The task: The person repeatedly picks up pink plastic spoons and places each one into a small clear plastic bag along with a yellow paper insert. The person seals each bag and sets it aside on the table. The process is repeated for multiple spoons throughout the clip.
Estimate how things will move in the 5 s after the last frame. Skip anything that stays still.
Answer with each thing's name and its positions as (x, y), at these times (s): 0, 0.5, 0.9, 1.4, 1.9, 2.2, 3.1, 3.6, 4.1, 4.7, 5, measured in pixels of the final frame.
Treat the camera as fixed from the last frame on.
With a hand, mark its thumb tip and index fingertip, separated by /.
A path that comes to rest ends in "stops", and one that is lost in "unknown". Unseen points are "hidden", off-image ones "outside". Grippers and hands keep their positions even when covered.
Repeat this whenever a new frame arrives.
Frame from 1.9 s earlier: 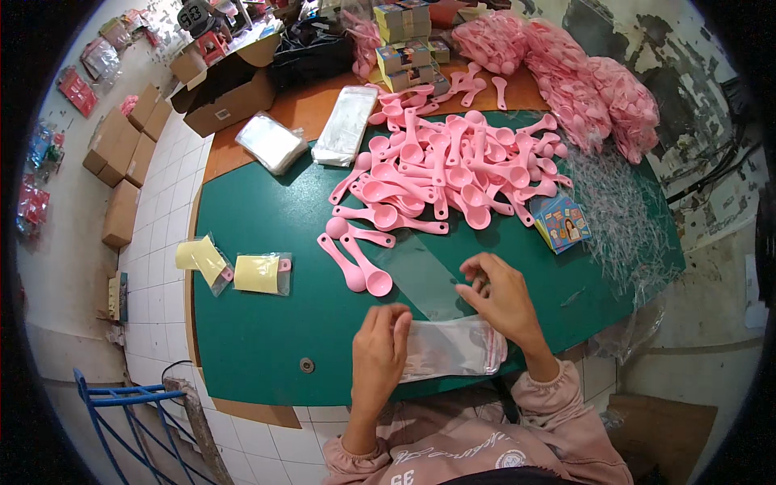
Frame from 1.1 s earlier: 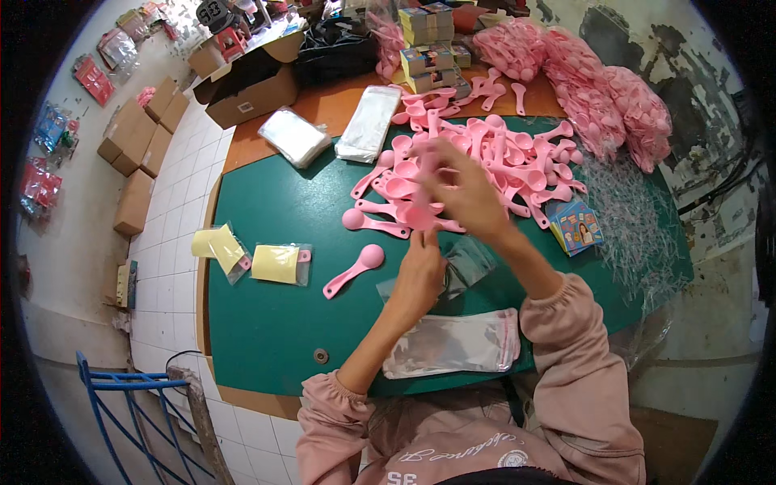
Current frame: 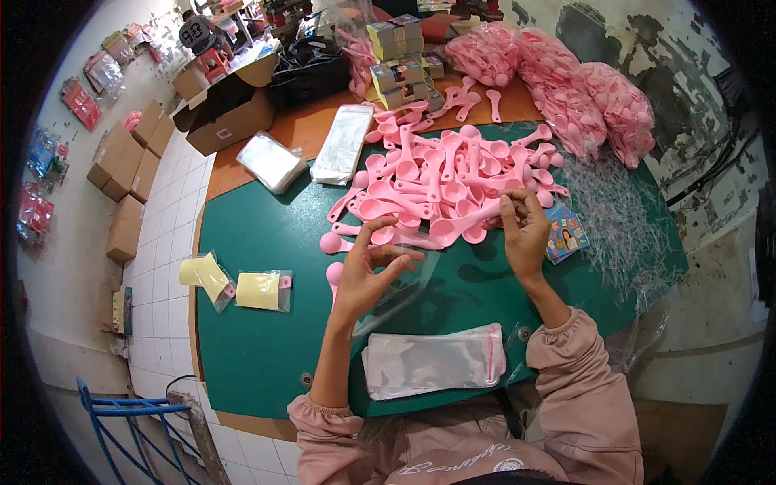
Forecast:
pink plastic spoon: (467, 221) (455, 237) (450, 242) (431, 265) (416, 277) (424, 284) (427, 311) (397, 291) (402, 294) (406, 310) (405, 310)
clear plastic bag: (400, 286) (407, 292) (403, 297) (405, 301) (424, 282) (421, 287) (425, 303) (411, 279) (411, 285) (427, 298) (429, 299)
yellow-backed picture card: (566, 232) (566, 232) (566, 232) (566, 232) (566, 232) (566, 232) (566, 232) (566, 230) (474, 246) (464, 274) (462, 279)
left hand: (409, 262)/(397, 228) (422, 270)/(411, 232) (415, 276)/(408, 242) (407, 269)/(417, 273) (406, 246)/(422, 246) (417, 246)/(431, 245) (432, 256)/(443, 261) (408, 244)/(420, 255) (422, 254)/(428, 259) (440, 278)/(442, 272) (440, 281)/(439, 271)
right hand: (501, 199)/(497, 195) (492, 209)/(489, 204) (488, 212)/(485, 208) (457, 233)/(463, 229) (472, 285)/(455, 244) (453, 271)/(444, 240) (458, 276)/(447, 260) (583, 218)/(590, 210) (507, 234)/(507, 228) (490, 255)/(495, 245) (480, 267)/(487, 258)

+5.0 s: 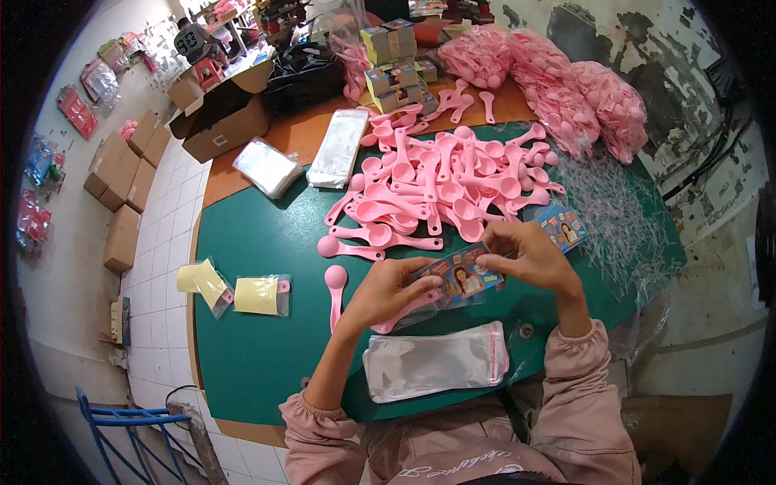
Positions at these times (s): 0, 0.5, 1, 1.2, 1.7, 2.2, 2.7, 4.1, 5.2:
pink plastic spoon: (404, 310) (402, 319) (431, 304) (442, 299) (417, 306) (421, 270) hidden (424, 279) (423, 273)
clear plastic bag: (427, 298) (419, 308) (435, 293) (444, 288) (406, 292) (414, 265) (402, 261) (408, 257) (412, 257)
yellow-backed picture card: (460, 276) (443, 292) (427, 287) (434, 282) (401, 275) (405, 240) (397, 247) (405, 247) (406, 242)
left hand: (438, 281)/(436, 271) (433, 291)/(423, 292) (398, 312)/(403, 275) (408, 308)/(410, 270) (404, 302)/(382, 265) (408, 269)/(391, 239) (403, 301)/(376, 255) (406, 300)/(406, 269) (397, 303)/(396, 283)
right hand: (477, 264)/(483, 255) (461, 283)/(464, 273) (457, 282)/(464, 278) (469, 279)/(476, 278) (425, 282)/(411, 260) (423, 215)/(399, 203) (419, 314)/(410, 283) (422, 327)/(425, 315) (438, 286)/(437, 274)

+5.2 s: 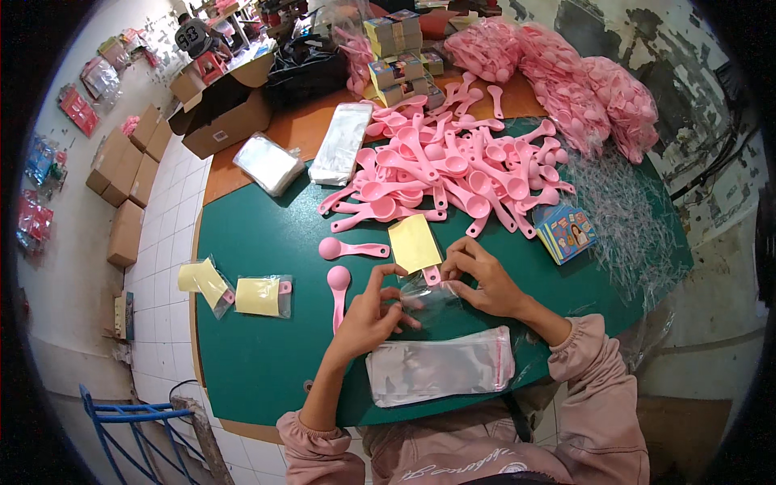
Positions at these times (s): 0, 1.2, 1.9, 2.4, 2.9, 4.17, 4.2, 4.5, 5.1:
pink plastic spoon: (430, 274) (429, 282) (265, 228) stops
clear plastic bag: (420, 257) (412, 257) (247, 235) stops
yellow-backed picture card: (413, 242) (410, 248) (241, 237) stops
pink plastic spoon: (480, 221) (480, 221) (471, 232) (465, 241) (448, 258) (399, 303) stops
clear plastic bag: hidden (439, 367) (441, 367) (417, 295) (421, 302) (415, 289) stops
yellow-backed picture card: (570, 233) (570, 233) (570, 233) (570, 233) (570, 233) (571, 217) (573, 204) (468, 223) (474, 235)
left hand: (403, 304)/(402, 283) (401, 295)/(397, 271) (459, 347)/(459, 329) (420, 279)/(413, 264) (424, 274)/(423, 257) (417, 251)/(431, 255) stops
right hand: (446, 288)/(445, 275) (441, 275)/(441, 268) (481, 218)/(478, 204) (474, 222)/(475, 205) (462, 240)/(457, 213) (580, 203)/(586, 189) (573, 201)/(578, 187) (486, 213)/(495, 202) (487, 220)/(493, 207)

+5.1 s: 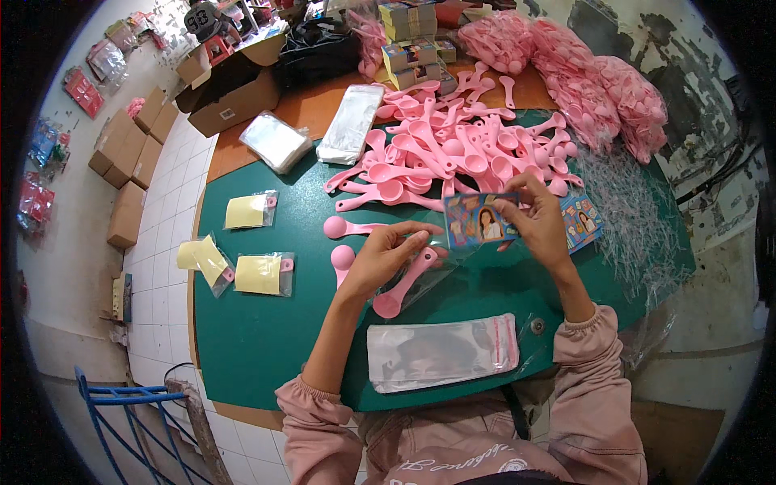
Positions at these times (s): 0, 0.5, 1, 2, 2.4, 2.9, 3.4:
pink plastic spoon: (405, 284) (405, 299) (437, 287) (446, 276) (452, 260) (451, 268) (450, 276)
clear plastic bag: (418, 274) (429, 288) (446, 274) (429, 262) (437, 247) (434, 242) (432, 256)
yellow-backed picture card: (483, 219) (459, 267) (442, 263) (420, 244) (432, 224) (433, 231) (427, 239)
left hand: (426, 233)/(439, 234) (443, 264)/(451, 251) (431, 280)/(426, 226) (413, 279)/(385, 232) (420, 292)/(399, 244) (427, 284)/(421, 246) (428, 279)/(440, 278)
right hand: (496, 205)/(502, 193) (467, 251)/(477, 236) (474, 261)/(467, 250) (447, 277)/(440, 245) (448, 270)/(451, 248) (443, 312)/(445, 299) (596, 171)/(596, 150)

